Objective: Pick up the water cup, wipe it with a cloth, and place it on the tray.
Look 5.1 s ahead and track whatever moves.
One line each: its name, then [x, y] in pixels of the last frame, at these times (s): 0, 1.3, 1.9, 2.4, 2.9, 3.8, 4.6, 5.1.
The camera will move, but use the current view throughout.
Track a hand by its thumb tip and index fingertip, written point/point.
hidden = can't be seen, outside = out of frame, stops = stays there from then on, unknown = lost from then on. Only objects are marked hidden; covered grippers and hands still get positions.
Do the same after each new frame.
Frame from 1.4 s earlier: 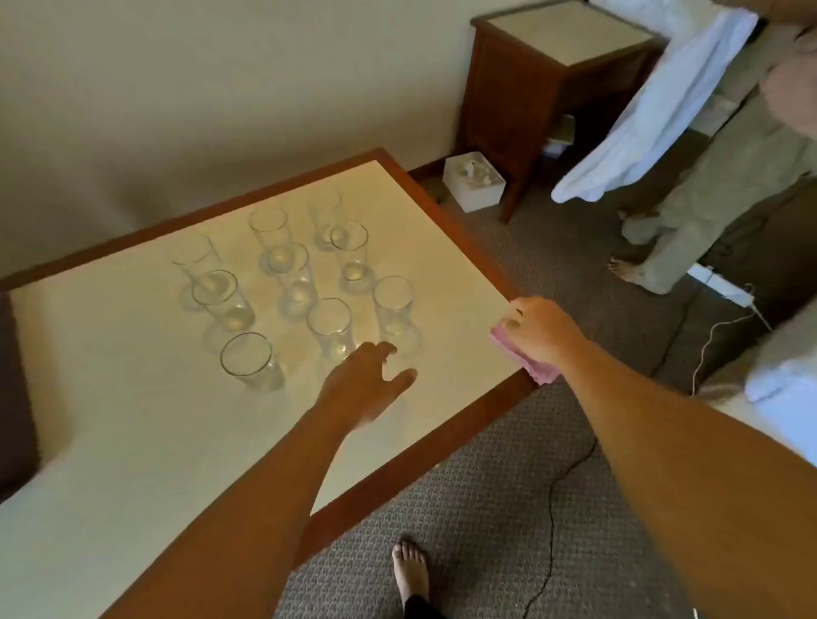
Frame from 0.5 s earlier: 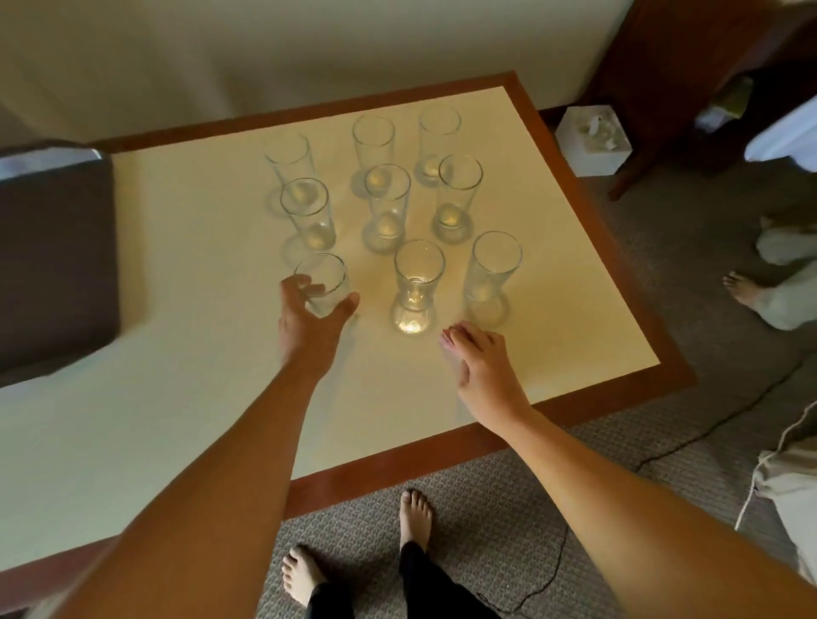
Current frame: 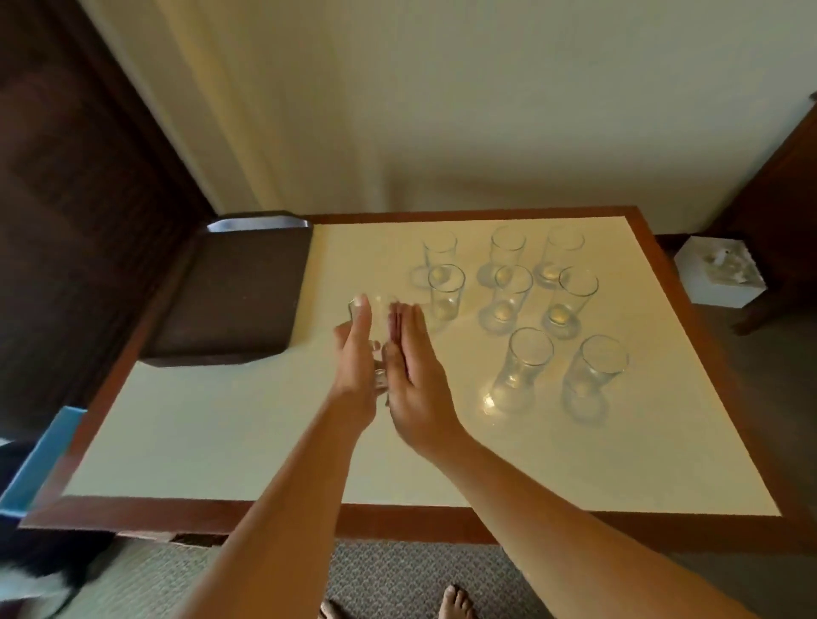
pink cloth: [396, 325] [236, 273] [169, 256] [204, 206] [205, 241] [276, 154] [273, 184] [344, 322]
clear drinking glass: [373, 338] [189, 268] [143, 249] [171, 234] [157, 179] [233, 188] [234, 179] [263, 324]
left hand: [364, 292]/[375, 319] [175, 224]/[210, 249] [92, 204]/[143, 228] [104, 148]/[199, 197] [137, 108]/[161, 167] [179, 106]/[224, 150] [244, 130]/[264, 185] [291, 323]/[263, 315]
right hand: [385, 342]/[396, 299] [245, 223]/[225, 233] [169, 211]/[166, 209] [197, 180]/[205, 141] [213, 202]/[205, 147] [292, 125]/[275, 110] [294, 173]/[269, 172] [359, 320]/[346, 336]

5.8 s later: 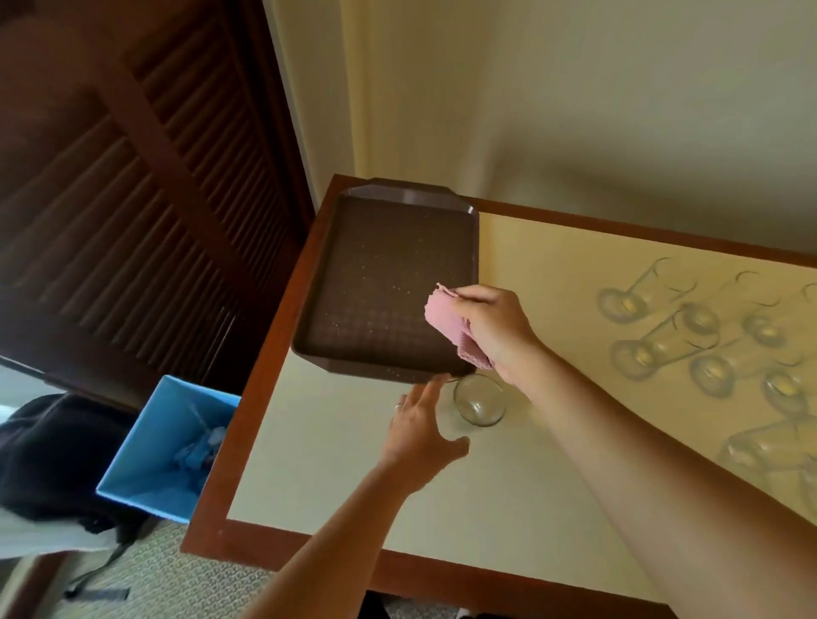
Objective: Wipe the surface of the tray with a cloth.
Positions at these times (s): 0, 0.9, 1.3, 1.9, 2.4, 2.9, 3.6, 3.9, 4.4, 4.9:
pink cloth: [452, 322] [409, 349] [323, 330] [302, 338] [371, 351] [432, 313] [427, 261] [326, 248] [330, 220] [338, 195]
left hand: [468, 438]/[451, 380] [291, 346]/[291, 324] [284, 332]/[281, 335] [297, 307]/[296, 309] [299, 312]/[291, 311] [302, 312]/[294, 309] [339, 310]/[310, 274] [356, 316]/[317, 277] [362, 323]/[351, 290] [365, 329]/[354, 299]
right hand: [453, 302]/[442, 297] [401, 379]/[410, 342] [322, 320]/[324, 319] [317, 338]/[313, 346] [384, 336]/[385, 342] [426, 314]/[443, 293] [409, 287]/[427, 259] [341, 273]/[332, 251] [333, 249]/[324, 212] [332, 221]/[338, 193]

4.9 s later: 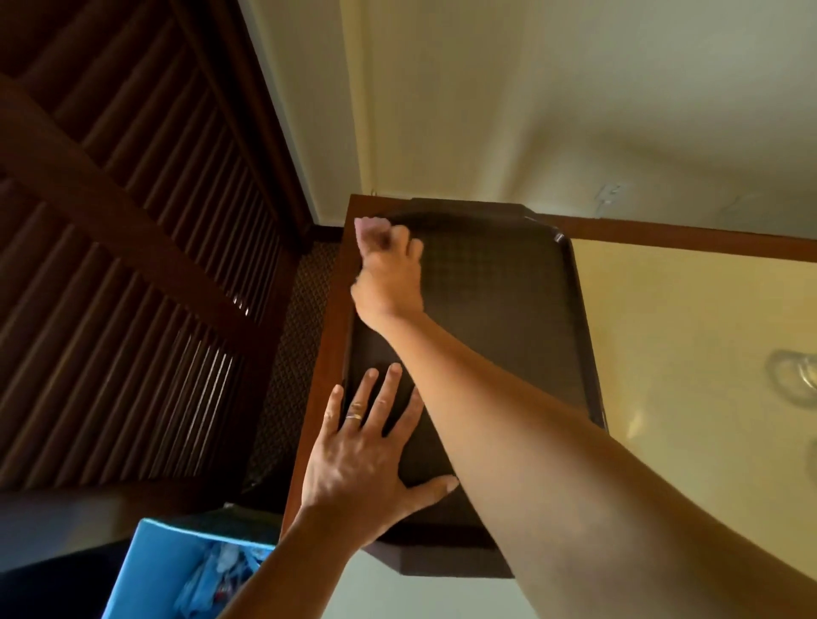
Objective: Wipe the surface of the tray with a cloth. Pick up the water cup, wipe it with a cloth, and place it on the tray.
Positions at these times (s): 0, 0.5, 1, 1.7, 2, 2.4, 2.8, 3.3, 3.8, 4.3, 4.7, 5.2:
pink cloth: [371, 235] [503, 222] [579, 398] [539, 480] [701, 477] [726, 516] [696, 470] [661, 386] [629, 347] [624, 341] outside outside
clear drinking glass: outside outside outside outside outside outside outside [516, 345] [405, 240] [438, 246] [473, 252] [473, 252]
left hand: [450, 474]/[413, 398] [449, 467]/[408, 391] [455, 463]/[418, 367] [474, 513]/[456, 476] [440, 558]/[457, 507] outside/[556, 565] outside/[630, 594] [546, 342]/[462, 311] [416, 247]/[403, 206] [457, 250]/[448, 179] outside/[808, 430] outside
right hand: [365, 276]/[370, 231] [518, 272]/[508, 231] [573, 367]/[568, 348] [540, 465]/[526, 427] [718, 469]/[706, 421] [758, 522]/[741, 466] [696, 510]/[711, 447] [672, 426]/[683, 367] [640, 385]/[656, 332] [646, 375]/[637, 319] outside outside

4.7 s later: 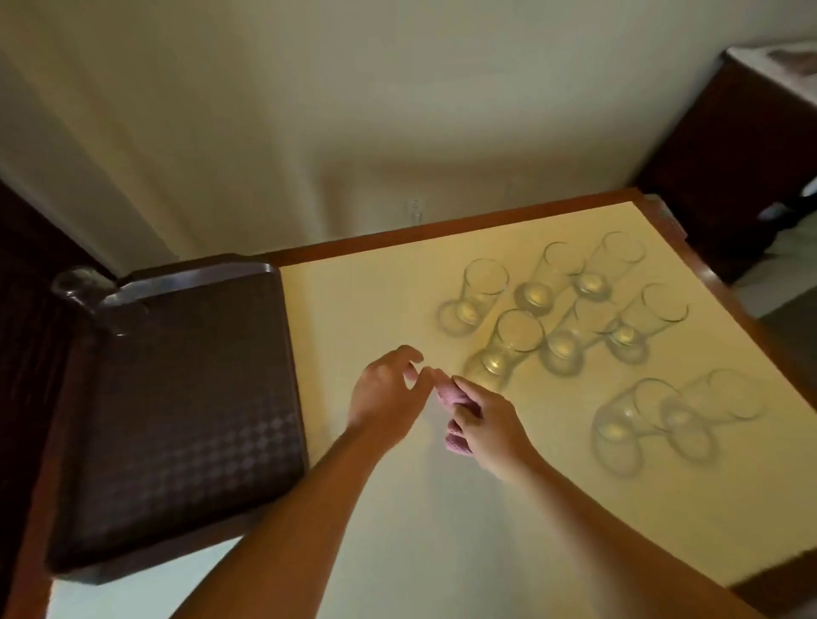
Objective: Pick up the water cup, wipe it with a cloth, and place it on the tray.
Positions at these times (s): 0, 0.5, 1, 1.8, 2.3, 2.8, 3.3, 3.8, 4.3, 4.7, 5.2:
pink cloth: [453, 408] [570, 428] [510, 347] [596, 253] [662, 351] [640, 244] [703, 244] [732, 155] [795, 180] [736, 337] [498, 436]
clear drinking glass: [511, 343] [512, 347] [443, 381] [515, 341] [508, 262] [593, 319] [542, 214] [580, 236] [581, 193] [561, 202] [394, 302]
left hand: [432, 370]/[425, 357] [538, 358]/[502, 331] [457, 324]/[462, 343] [566, 256]/[529, 290] [631, 189]/[495, 242] [737, 256]/[678, 285] outside/[512, 187] [803, 118]/[659, 208] unknown
right hand: [459, 408]/[439, 377] [575, 416]/[563, 383] [528, 371]/[483, 319] [636, 209]/[608, 137] [686, 323]/[667, 215] [690, 222]/[612, 199] [745, 232]/[703, 153] [791, 142]/[749, 55] outside/[742, 132] [779, 319]/[735, 222] [508, 381]/[449, 395]

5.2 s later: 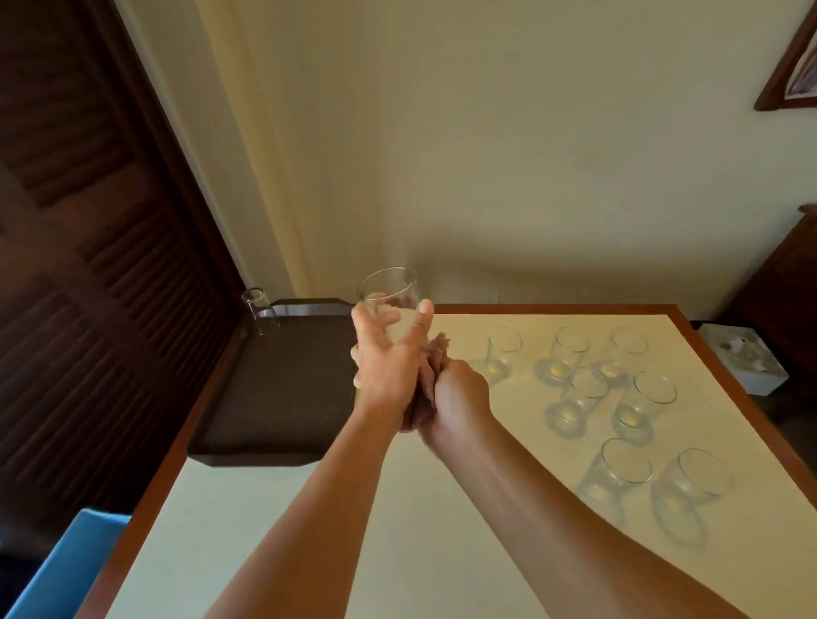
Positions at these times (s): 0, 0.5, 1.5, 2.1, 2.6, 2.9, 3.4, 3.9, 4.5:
pink cloth: [428, 380] [379, 364] [425, 396] [532, 397] [503, 302] [497, 292] [516, 254] [520, 271] [515, 261]
clear drinking glass: [389, 304] [299, 326] [295, 316] stops
clear drinking glass: [502, 354] [502, 354] [502, 354] [496, 356] [491, 344] [472, 286] [481, 265] [485, 253] [483, 245]
left hand: [433, 294]/[399, 297] [301, 335]/[284, 314] [392, 336]/[389, 319] [508, 353]/[490, 348] [491, 298]/[526, 319] [475, 256]/[512, 285] [492, 218]/[479, 272] [486, 222]/[483, 262] [493, 210]/[463, 253]
right hand: [439, 355]/[404, 349] [380, 352]/[373, 343] [429, 388]/[421, 378] [546, 389]/[537, 377] [517, 307]/[515, 279] [505, 295]/[508, 259] [520, 249]/[522, 205] [514, 279]/[522, 227] [514, 259]/[504, 225]

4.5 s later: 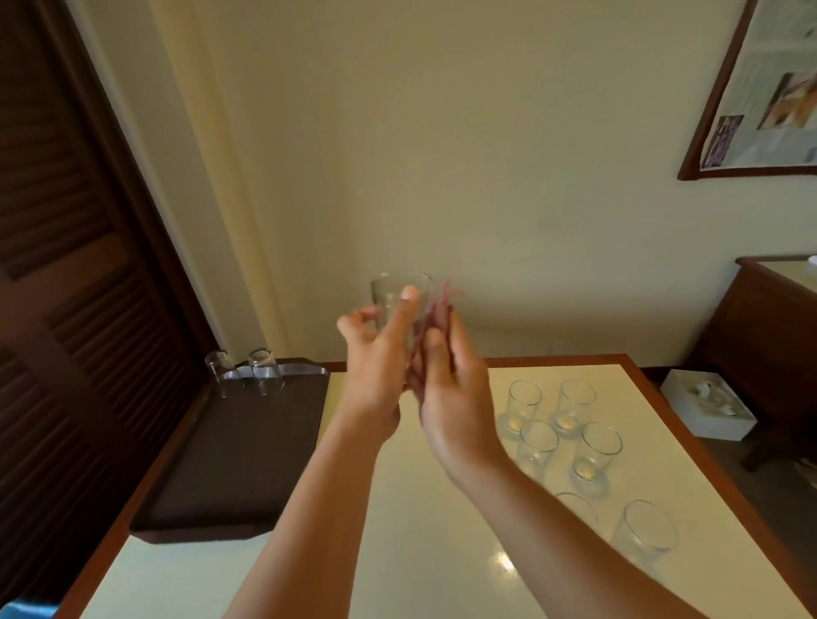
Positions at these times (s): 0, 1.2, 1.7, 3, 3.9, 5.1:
pink cloth: [434, 325] [416, 321] [340, 372] [375, 449] [635, 604] [588, 425]
clear drinking glass: [402, 313] [390, 340] [305, 362] [298, 365] [315, 374] [315, 374]
clear drinking glass: [574, 513] [574, 513] [574, 513] [574, 513] [559, 524] [528, 459]
left hand: [412, 281]/[396, 317] [365, 293]/[391, 323] [323, 345]/[316, 358] [308, 379]/[310, 349] [582, 523]/[546, 504] [576, 420]/[555, 431]
right hand: [431, 325]/[425, 293] [427, 305]/[409, 282] [346, 366]/[322, 368] [380, 439]/[369, 428] [645, 582]/[628, 557] [594, 428]/[588, 380]

